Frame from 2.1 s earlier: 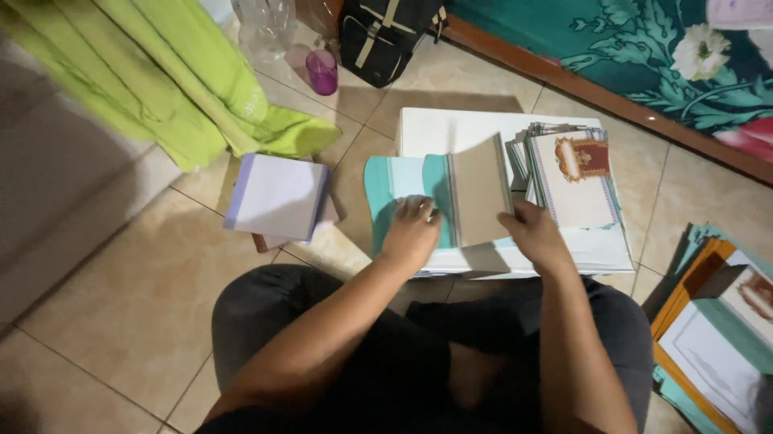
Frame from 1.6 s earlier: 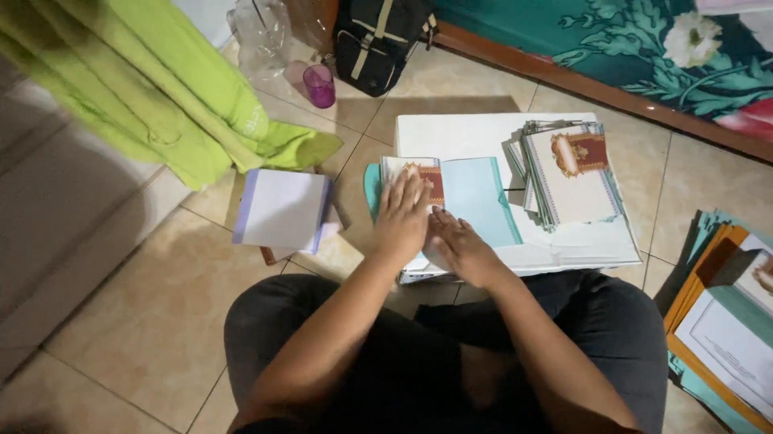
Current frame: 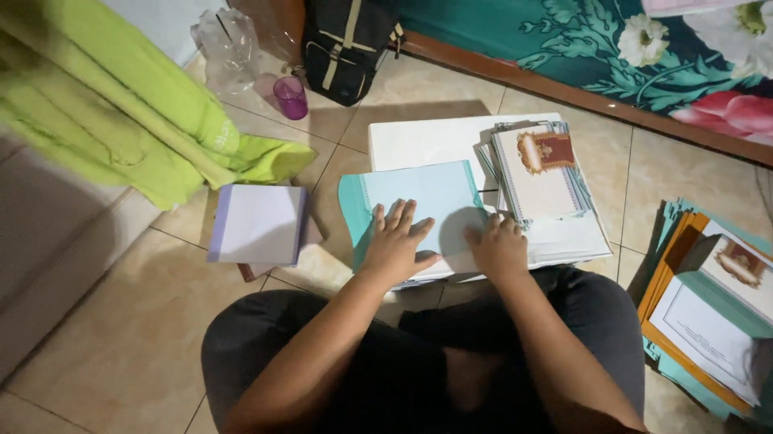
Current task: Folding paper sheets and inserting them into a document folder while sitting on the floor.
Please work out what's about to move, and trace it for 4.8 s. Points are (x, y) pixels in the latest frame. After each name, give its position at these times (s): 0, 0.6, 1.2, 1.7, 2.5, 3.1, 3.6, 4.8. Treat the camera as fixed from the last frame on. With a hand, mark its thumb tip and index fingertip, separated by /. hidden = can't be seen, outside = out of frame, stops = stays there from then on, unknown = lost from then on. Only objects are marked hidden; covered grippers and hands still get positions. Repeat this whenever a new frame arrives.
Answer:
teal and cream invitation card: (417, 212) (405, 208) (382, 209) (389, 215) (398, 209) (387, 211) (381, 214) (544, 177)
left hand: (439, 258)/(432, 221) (436, 249)/(428, 221) (415, 195)/(392, 177) (407, 220)/(401, 194) (410, 213)/(401, 177) (394, 224)/(393, 206) (396, 209)/(393, 186) (443, 259)/(431, 218)
right hand: (466, 233)/(497, 218) (480, 231)/(484, 218) (421, 255)/(416, 236) (407, 197)/(410, 168) (439, 227)/(446, 216) (409, 243)/(410, 221) (410, 216)/(406, 187) (551, 194)/(578, 169)

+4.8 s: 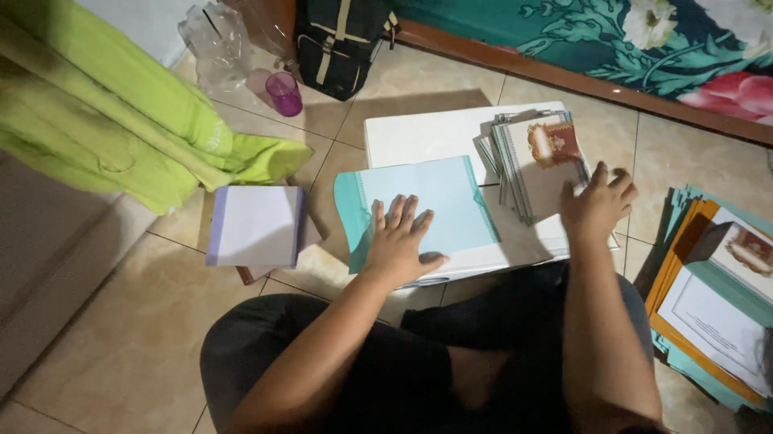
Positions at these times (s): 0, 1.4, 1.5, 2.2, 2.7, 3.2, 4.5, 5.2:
teal and cream invitation card: (417, 210) (374, 216) (370, 218) (371, 208) (408, 206) (381, 208) (409, 215) (540, 159)
left hand: (444, 250)/(431, 209) (391, 189)/(385, 169) (403, 195)/(398, 166) (400, 203)/(396, 177) (419, 210)/(409, 176) (391, 209)/(382, 193) (402, 213)/(390, 197) (440, 255)/(427, 217)
right hand: (554, 180)/(581, 154) (416, 246)/(418, 220) (415, 243)/(419, 218) (424, 254)/(431, 219) (453, 215)/(462, 200) (411, 239)/(411, 225) (430, 237)/(443, 209) (503, 207)/(516, 201)

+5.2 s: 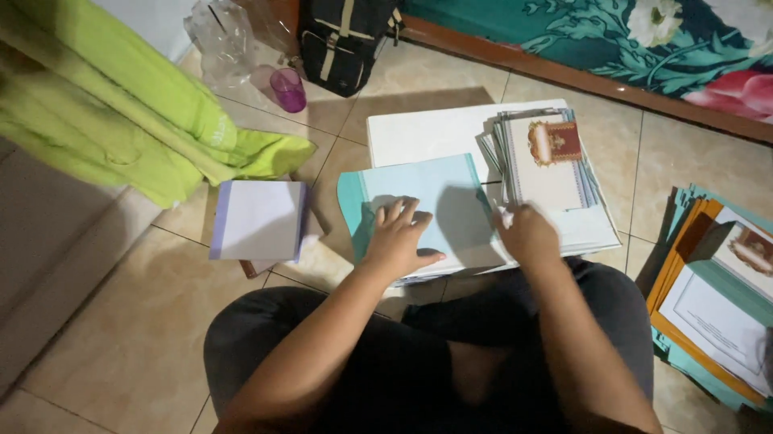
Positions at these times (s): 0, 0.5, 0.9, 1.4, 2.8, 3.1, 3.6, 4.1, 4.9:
teal and cream invitation card: (417, 210) (401, 202) (406, 202) (406, 200) (400, 211) (415, 207) (367, 217) (373, 217) (420, 212)
left hand: (440, 255)/(428, 216) (436, 242)/(431, 215) (429, 237)/(426, 211) (388, 177)/(400, 182) (403, 205)/(395, 169) (416, 233)/(404, 201) (353, 181)/(347, 170) (382, 200)/(381, 177) (401, 203)/(387, 166)
right hand: (504, 209)/(517, 204) (475, 221)/(480, 200) (480, 223)/(486, 203) (451, 222)/(433, 213) (436, 219)/(442, 198) (468, 203)/(472, 191) (390, 260)/(396, 224) (385, 200)/(384, 170) (459, 206)/(457, 197)

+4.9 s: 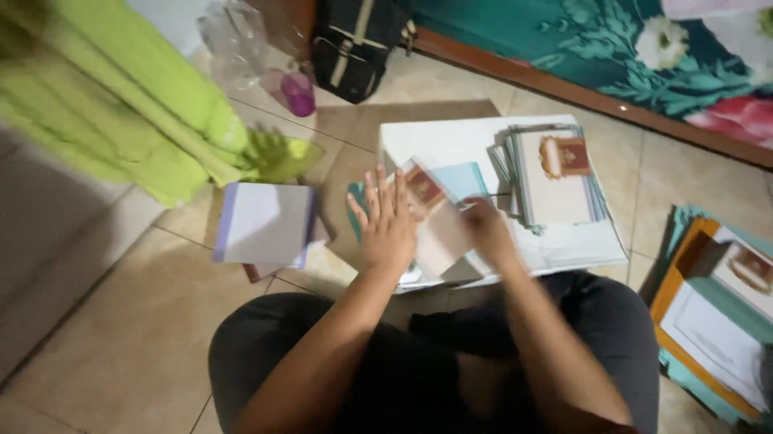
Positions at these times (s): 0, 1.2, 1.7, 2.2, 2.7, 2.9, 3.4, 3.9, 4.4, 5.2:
teal and cream invitation card: (432, 217) (552, 172) stops
teal and cream invitation card: (461, 183) (417, 215) (412, 215) (395, 220) (395, 220) (402, 225) (430, 211) (398, 219) (394, 221) (434, 202)
left hand: (413, 208)/(401, 172) (449, 255)/(431, 209) (424, 238)/(427, 207) (411, 218)/(410, 192) (409, 216)/(407, 187) (408, 220)/(414, 184) (425, 245)/(414, 212) (380, 205)/(375, 172) (405, 210)/(401, 187) (410, 209)/(399, 171)
right hand: (469, 212)/(467, 204) (481, 228)/(492, 212) (476, 207)/(450, 212) (419, 215)/(416, 190) (444, 256)/(448, 241) (428, 230)/(443, 212) (494, 209)/(494, 205) (420, 256)/(418, 225) (406, 203)/(403, 170) (458, 225)/(459, 214)

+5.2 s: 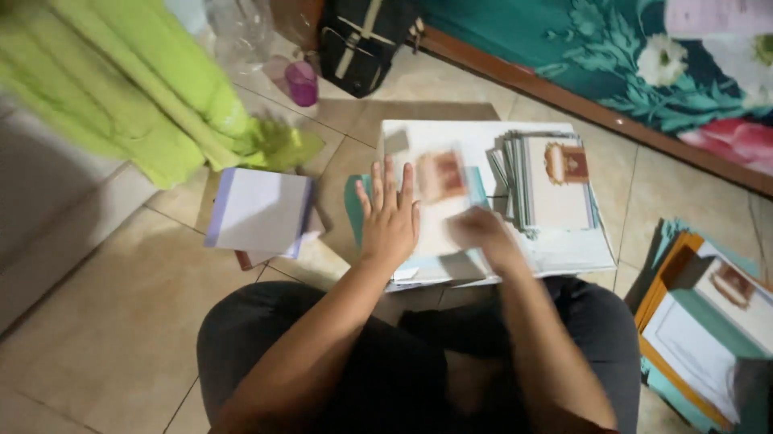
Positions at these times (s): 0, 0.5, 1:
teal and cream invitation card: (442, 203) (571, 178) (569, 184)
teal and cream invitation card: (473, 188) (473, 188) (439, 212)
left hand: (418, 207)/(411, 169) (458, 263)/(449, 218) (451, 247)/(442, 212)
right hand: (464, 227)/(464, 217) (559, 212)/(578, 205) (502, 236)/(507, 226)

